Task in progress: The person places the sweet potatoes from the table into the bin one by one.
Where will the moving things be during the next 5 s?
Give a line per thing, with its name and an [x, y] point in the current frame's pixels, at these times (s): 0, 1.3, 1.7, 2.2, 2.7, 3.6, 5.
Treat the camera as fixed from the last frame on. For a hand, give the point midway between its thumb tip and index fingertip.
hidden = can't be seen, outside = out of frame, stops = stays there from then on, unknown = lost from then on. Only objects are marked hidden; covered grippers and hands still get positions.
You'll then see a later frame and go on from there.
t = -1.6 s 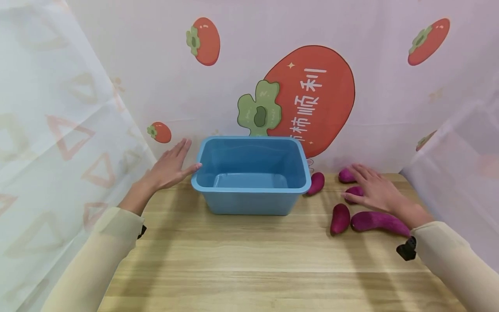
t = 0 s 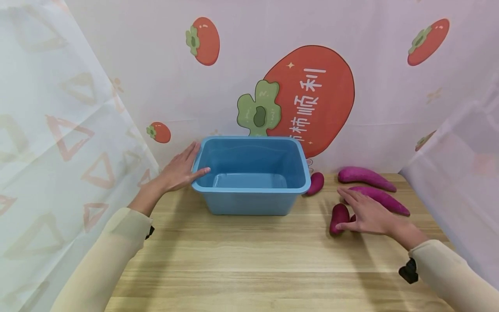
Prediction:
short purple sweet potato: [339, 218] [339, 218] [339, 219] [336, 219] [334, 219] [335, 216] [341, 195]
right hand: [340, 209] [337, 218] [336, 218] [332, 217] [329, 218] [330, 217] [337, 194]

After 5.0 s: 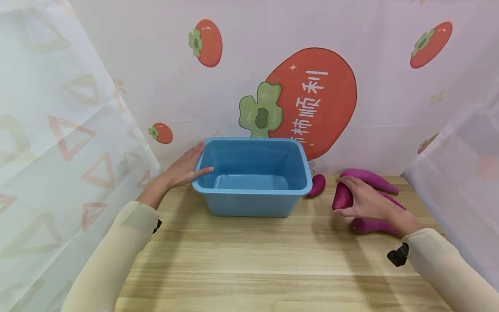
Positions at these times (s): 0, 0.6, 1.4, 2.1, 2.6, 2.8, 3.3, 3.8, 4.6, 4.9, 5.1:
short purple sweet potato: [342, 197] [344, 187] [337, 169] [325, 161] [317, 157] [314, 155] [306, 155] [297, 156] [285, 158] [282, 159] [281, 159]
right hand: [338, 196] [339, 188] [331, 169] [318, 160] [311, 156] [308, 155] [299, 154] [290, 153] [277, 157] [273, 157] [273, 157]

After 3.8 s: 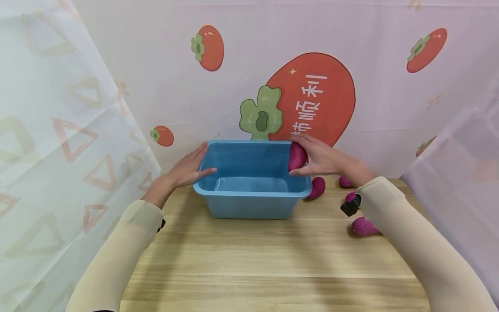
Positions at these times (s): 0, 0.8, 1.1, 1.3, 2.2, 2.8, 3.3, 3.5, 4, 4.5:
short purple sweet potato: [297, 158] [285, 160] [282, 161] [281, 161] hidden hidden hidden hidden hidden hidden
right hand: [290, 155] [278, 159] [274, 159] [273, 159] [278, 155] [287, 154] [296, 155] [298, 156] [306, 156] [313, 158]

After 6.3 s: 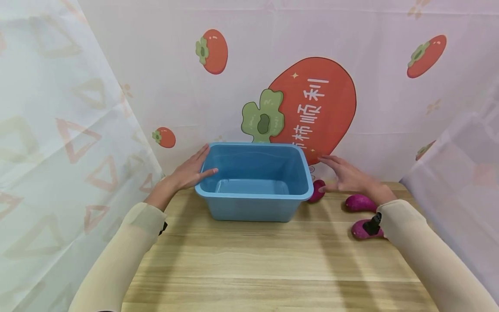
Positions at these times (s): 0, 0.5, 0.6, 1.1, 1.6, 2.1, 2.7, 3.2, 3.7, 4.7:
right hand: [320, 175] [319, 179] [319, 180] [318, 183] [317, 186] [316, 189] [314, 192] [313, 193] [315, 194] [317, 199]

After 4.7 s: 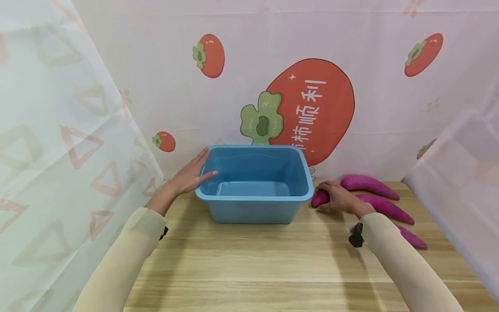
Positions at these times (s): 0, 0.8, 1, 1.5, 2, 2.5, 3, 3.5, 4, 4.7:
short purple sweet potato: [320, 198] [322, 201] [322, 201] [323, 200] [324, 198] [326, 194] [327, 191] [328, 188] [328, 184] [331, 178]
right hand: [318, 199] [319, 204] [319, 204] [320, 203] [321, 201] [323, 198] [324, 194] [324, 191] [325, 187] [327, 181]

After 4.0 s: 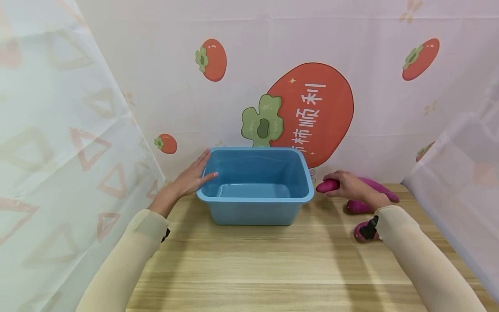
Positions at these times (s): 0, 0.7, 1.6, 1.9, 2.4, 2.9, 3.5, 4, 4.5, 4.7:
short purple sweet potato: [328, 185] [331, 180] [333, 173] [332, 171] [332, 169] [328, 164] [324, 160] [318, 158] [313, 158] [310, 158]
right hand: [325, 188] [327, 182] [330, 176] [329, 174] [327, 171] [321, 166] [318, 162] [312, 159] [308, 160] [306, 160]

